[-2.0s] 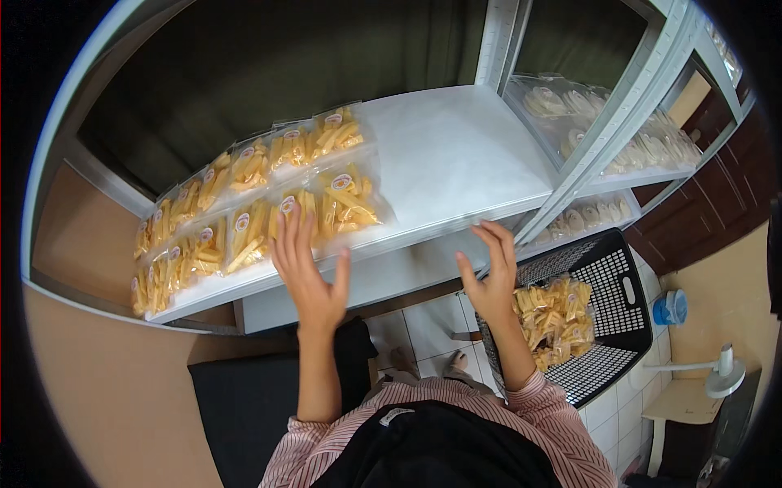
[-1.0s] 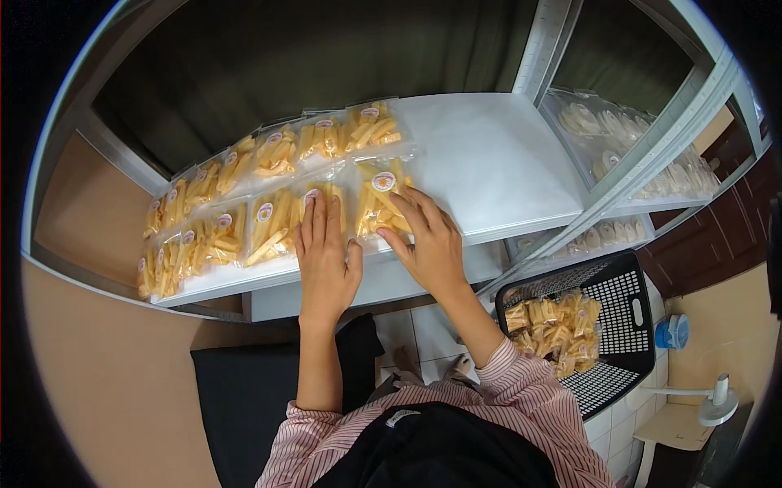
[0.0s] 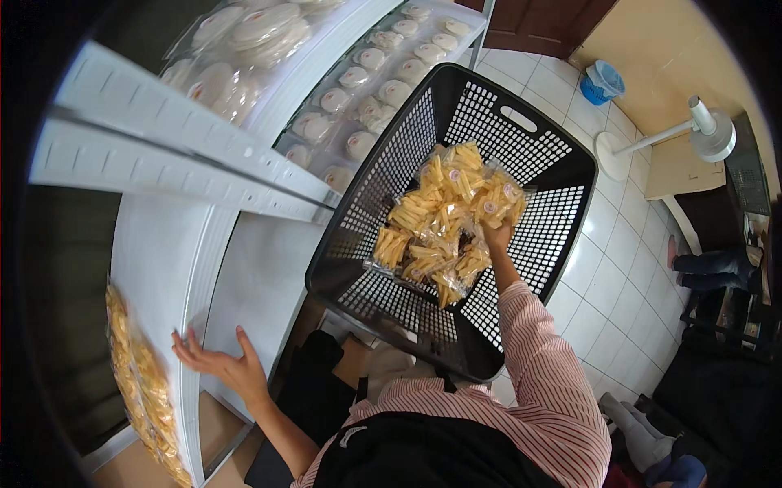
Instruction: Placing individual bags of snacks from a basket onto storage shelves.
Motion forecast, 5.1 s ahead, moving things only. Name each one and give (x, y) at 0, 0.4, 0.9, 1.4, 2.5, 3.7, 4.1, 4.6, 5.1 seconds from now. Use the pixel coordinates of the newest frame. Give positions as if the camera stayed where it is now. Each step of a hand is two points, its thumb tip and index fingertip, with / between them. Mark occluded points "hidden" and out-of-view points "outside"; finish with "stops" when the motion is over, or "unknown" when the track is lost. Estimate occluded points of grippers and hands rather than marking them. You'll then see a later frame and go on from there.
clear bag of yellow snack sticks: (499, 201) (493, 201) (469, 195) (394, 226) (99, 311) (119, 271) stops
clear bag of yellow snack sticks: hidden hidden hidden (432, 264) (226, 425) (139, 358) (144, 336) stops
left hand: (232, 326)/(186, 330) (217, 325)/(185, 338) (223, 323)/(188, 334) (313, 342)/(238, 320) (251, 429)/(229, 418) (228, 461)/(201, 427) (236, 449)/(215, 422) (317, 359)/(306, 329) (389, 344)/(364, 319)
right hand: (480, 221)/(501, 214) (484, 209)/(491, 211) (468, 184)/(473, 186) (464, 245)/(433, 229) (115, 292)/(116, 264) (156, 330)/(147, 303) (153, 309)/(155, 283) (419, 248)/(424, 234) (460, 224)/(468, 196)

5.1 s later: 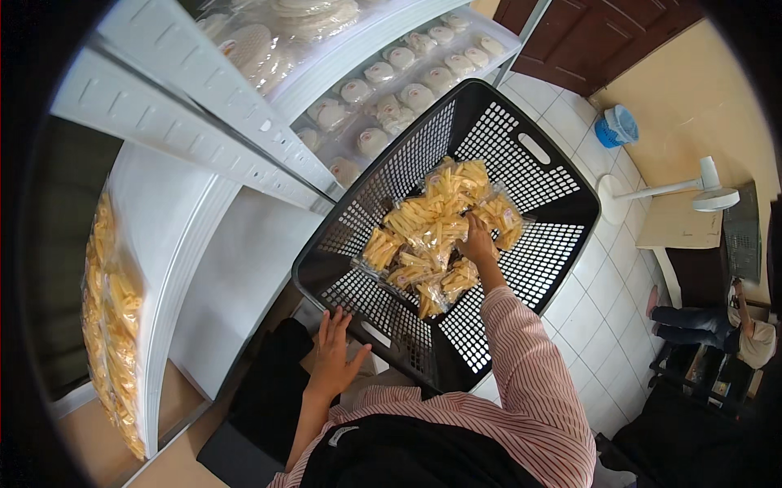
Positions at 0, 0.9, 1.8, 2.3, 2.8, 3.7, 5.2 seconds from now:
clear bag of yellow snack sticks: hidden hidden hidden (374, 258) (195, 352) (136, 118) (124, 175)
clear bag of yellow snack sticks: hidden hidden hidden (406, 297) (250, 378) (194, 373) (185, 336)
left hand: (368, 348)/(347, 318) (376, 354)/(357, 323) (375, 354)/(357, 324) (353, 351)/(323, 292) (241, 425)/(209, 370) (179, 414)/(167, 376) (165, 374)/(157, 349)
right hand: (456, 239)/(469, 214) (417, 262)/(425, 247) (402, 272)/(404, 241) (395, 320)/(388, 283) (214, 433)/(186, 349) (119, 122)/(144, 97) (104, 253)/(103, 222)

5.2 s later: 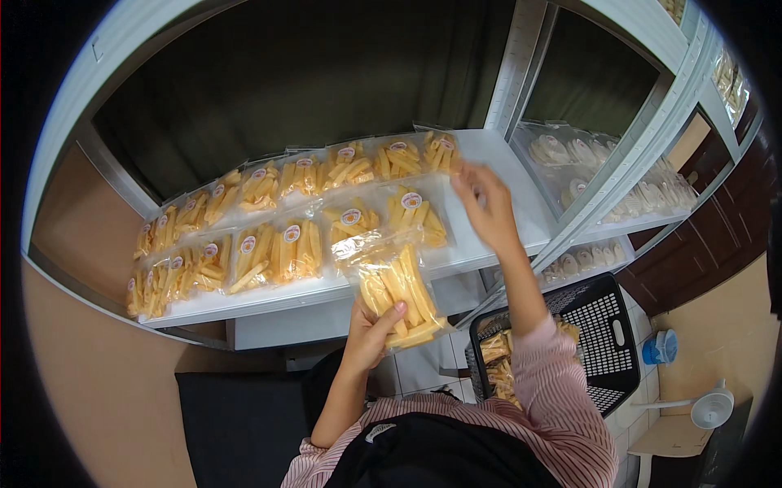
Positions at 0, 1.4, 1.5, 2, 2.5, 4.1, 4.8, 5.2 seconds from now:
clear bag of yellow snack sticks: (397, 293) (477, 212) (474, 211) (462, 216) stops
clear bag of yellow snack sticks: hidden hidden hidden hidden hidden (514, 344) (477, 346) (418, 341)
clear bag of yellow snack sticks: hidden hidden hidden hidden hidden (553, 336) (555, 344) (499, 140)
right hand: (451, 186)/(456, 168) (478, 234)/(481, 211) (469, 236)/(473, 212) (453, 238)/(474, 205) (542, 360)/(557, 351) (542, 335)/(548, 341) (581, 361)/(574, 332) (507, 160)/(511, 139)

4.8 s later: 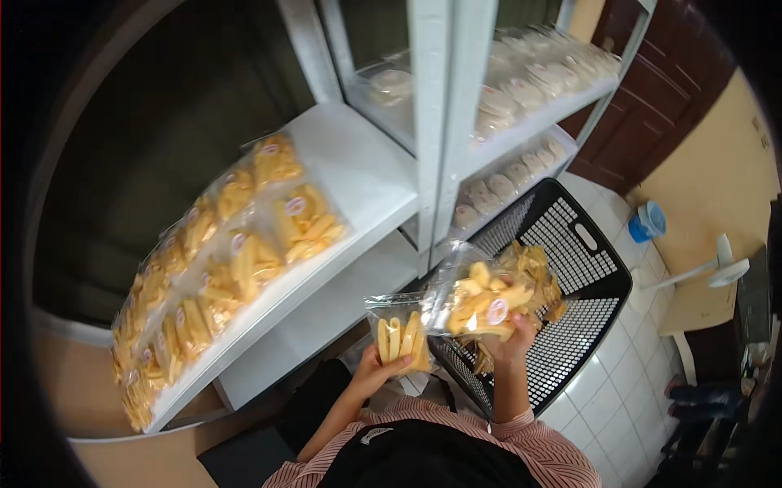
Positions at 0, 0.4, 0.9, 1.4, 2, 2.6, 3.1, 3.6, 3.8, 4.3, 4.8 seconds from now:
clear bag of yellow snack sticks: (400, 335) (340, 355) (333, 358) (337, 340) (326, 341) (331, 333) (330, 335) (255, 313) (290, 128) (230, 344) (246, 348)
clear bag of yellow snack sticks: (483, 301) (301, 119) (304, 139) (321, 237) (296, 319) (356, 170) (335, 194) stops
left hand: (411, 359)/(407, 339) (350, 376)/(340, 358) (343, 374)/(335, 357) (340, 371)/(336, 341) (325, 358)/(307, 323) (343, 359)/(326, 328) (335, 353)/(326, 328) (265, 372)/(259, 317) (257, 378)/(263, 313) (214, 371)/(215, 331) (244, 376)/(234, 338)
right hand: (520, 313)/(502, 278) (315, 136)/(305, 112) (305, 162)/(305, 140) (353, 270)/(362, 257) (329, 372)/(309, 332) (375, 207)/(377, 172) (346, 225)/(338, 187) (291, 353)/(283, 282) (319, 147)/(327, 110) (241, 338)/(217, 325) (344, 118)/(334, 108)

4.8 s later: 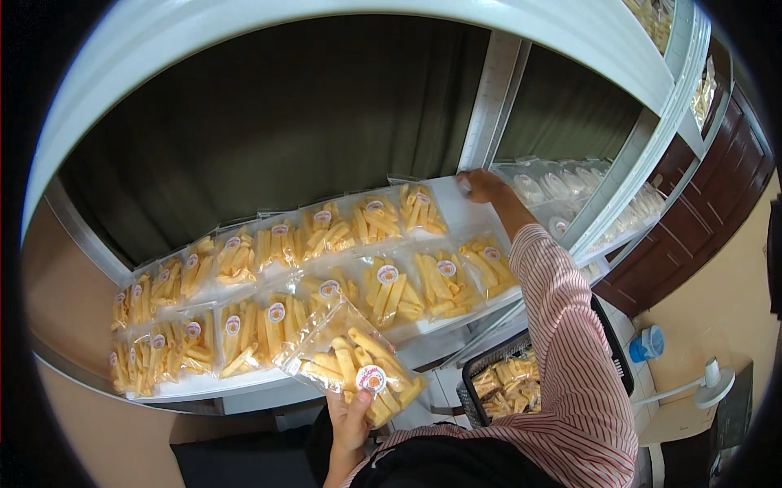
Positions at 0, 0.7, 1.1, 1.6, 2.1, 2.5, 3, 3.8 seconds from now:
clear bag of yellow snack sticks: (357, 366) (383, 320) (408, 244) (455, 197) (455, 203) stops
clear bag of yellow snack sticks: hidden hidden hidden hidden hidden (537, 418) (485, 439) (515, 380)
left hand: (367, 393)/(344, 352) (388, 340)/(372, 311) (398, 345)/(350, 289) (415, 389)/(373, 331) (452, 401)/(453, 361) (480, 424)/(480, 397) (475, 438)/(475, 412) (512, 393)/(511, 377)
right hand: (468, 196)/(461, 183) (419, 227)/(399, 209) (440, 251)/(420, 191) (460, 195)/(468, 185) (495, 209)/(499, 192) (576, 374)/(590, 363) (481, 430)/(502, 437) (525, 391)/(514, 380)

